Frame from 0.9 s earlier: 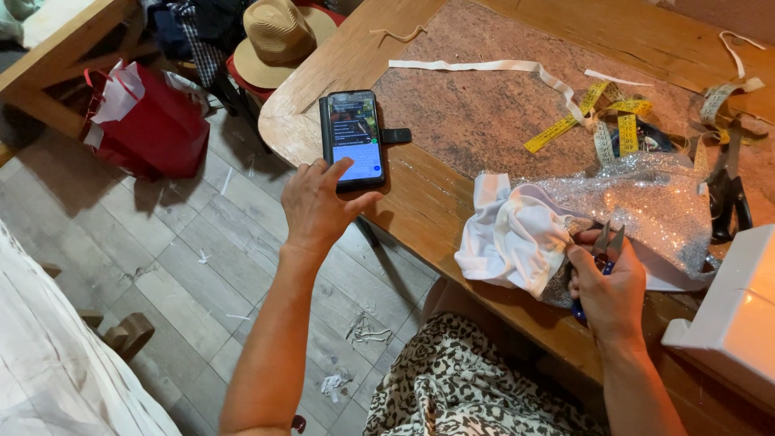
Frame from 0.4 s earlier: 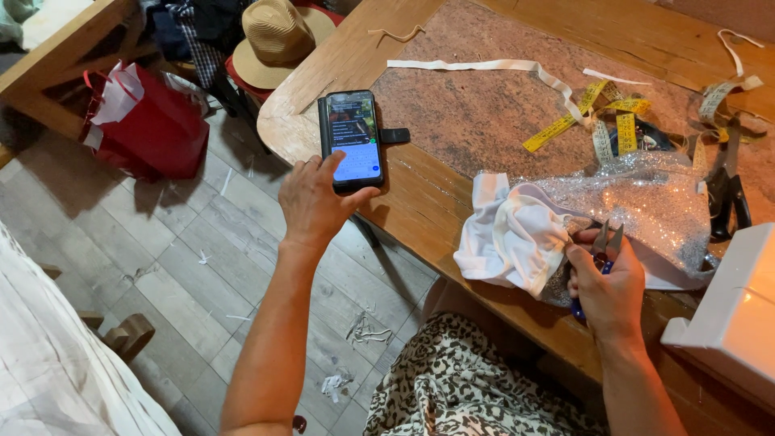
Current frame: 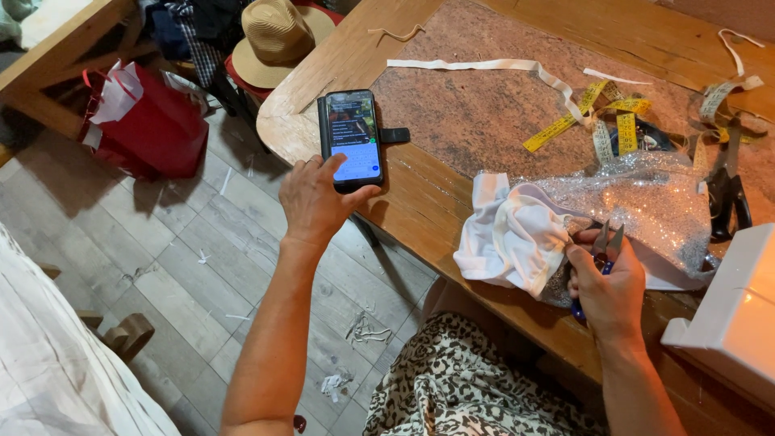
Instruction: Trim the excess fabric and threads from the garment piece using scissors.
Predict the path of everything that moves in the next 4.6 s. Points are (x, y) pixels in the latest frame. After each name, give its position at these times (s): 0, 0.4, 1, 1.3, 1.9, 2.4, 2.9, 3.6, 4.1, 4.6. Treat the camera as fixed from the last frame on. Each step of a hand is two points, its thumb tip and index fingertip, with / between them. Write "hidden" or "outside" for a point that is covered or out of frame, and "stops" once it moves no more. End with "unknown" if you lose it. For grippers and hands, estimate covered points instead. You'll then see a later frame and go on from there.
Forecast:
left hand: (378, 189)/(342, 160) (378, 185)/(341, 154) (381, 199)/(353, 175) (384, 191)/(350, 158) (371, 191)/(333, 164) (399, 194)/(369, 156) (396, 192)/(367, 152) (380, 187)/(342, 155) (387, 186)/(353, 150) (388, 184)/(355, 147)

